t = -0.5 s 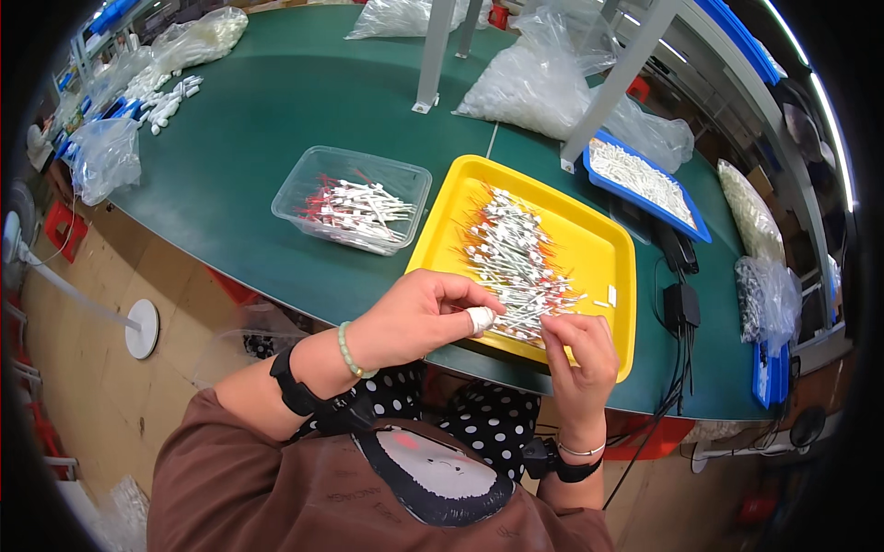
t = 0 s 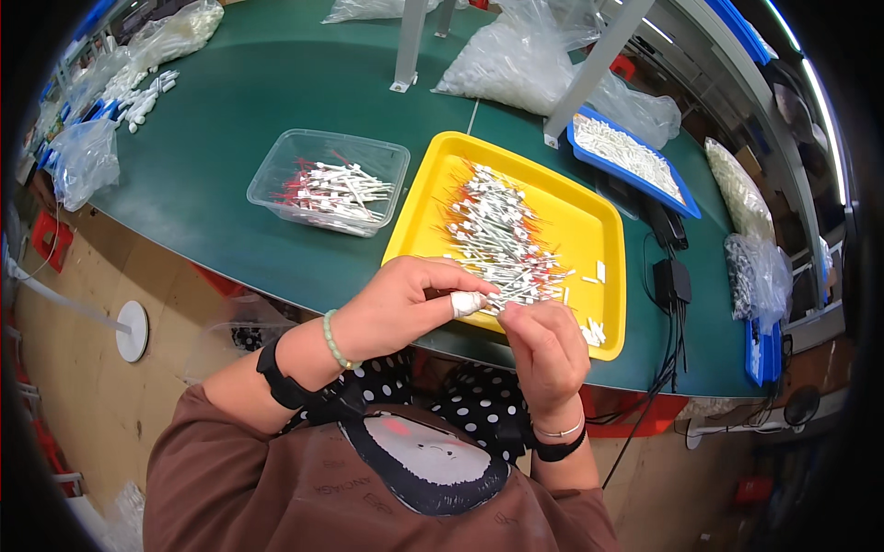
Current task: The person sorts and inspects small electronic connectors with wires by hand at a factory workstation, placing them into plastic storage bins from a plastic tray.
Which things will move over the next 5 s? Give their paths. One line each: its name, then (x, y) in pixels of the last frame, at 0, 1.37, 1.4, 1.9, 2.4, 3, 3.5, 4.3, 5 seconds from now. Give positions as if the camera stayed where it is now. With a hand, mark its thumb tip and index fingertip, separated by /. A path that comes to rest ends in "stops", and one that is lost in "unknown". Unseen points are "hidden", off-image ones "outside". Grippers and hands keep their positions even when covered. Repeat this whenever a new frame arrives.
white connector with thin wires: hidden hidden hidden hidden hidden (470, 273) (463, 287) (489, 303) (466, 277)
small white sleeve tube: hidden hidden hidden (606, 295) (603, 295) (535, 287) (520, 293) (499, 307) (483, 285)
left hand: (472, 304)/(493, 293) (432, 266)/(430, 256) (429, 266)/(427, 256) (431, 265)/(434, 254) (428, 261)/(433, 250) (447, 277)/(460, 267) (443, 295)/(448, 284) (468, 309)/(477, 302) (433, 279)/(446, 269)
right hand: (507, 317)/(510, 308) (585, 315)/(587, 309) (587, 314)/(588, 307) (609, 301)/(608, 292) (604, 302)/(605, 293) (531, 297)/(534, 281) (523, 308)/(526, 294) (509, 321)/(505, 306) (526, 302)/(537, 286)

